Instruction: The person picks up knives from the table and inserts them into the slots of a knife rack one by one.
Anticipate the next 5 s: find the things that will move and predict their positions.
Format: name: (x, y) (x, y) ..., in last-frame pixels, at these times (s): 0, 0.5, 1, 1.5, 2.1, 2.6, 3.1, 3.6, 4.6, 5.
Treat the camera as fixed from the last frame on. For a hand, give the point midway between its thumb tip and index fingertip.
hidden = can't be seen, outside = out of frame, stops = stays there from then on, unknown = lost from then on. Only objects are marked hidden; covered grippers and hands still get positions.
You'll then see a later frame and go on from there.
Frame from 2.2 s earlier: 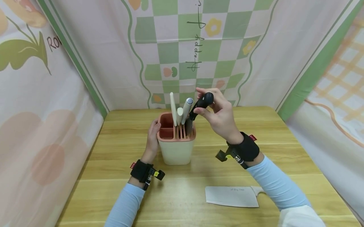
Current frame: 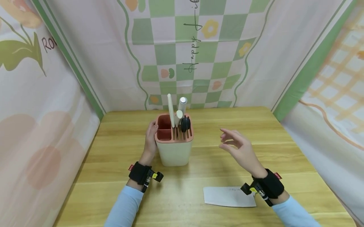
white cleaver: (239, 196) (239, 196) (239, 196) (243, 196) (243, 197) (245, 192) (249, 185) (254, 175) (252, 157) (244, 142)
right hand: (229, 138) (251, 156) (266, 181) (269, 194) (271, 194) (278, 184) (281, 172) (279, 159) (274, 133) (267, 117)

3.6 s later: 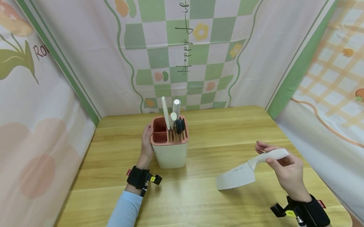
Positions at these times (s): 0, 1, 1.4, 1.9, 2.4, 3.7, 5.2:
white cleaver: (247, 172) (245, 155) (235, 140) (224, 121) (209, 107) (189, 114) (185, 126)
right hand: (272, 155) (266, 130) (257, 114) (251, 90) (235, 70) (201, 93) (188, 117)

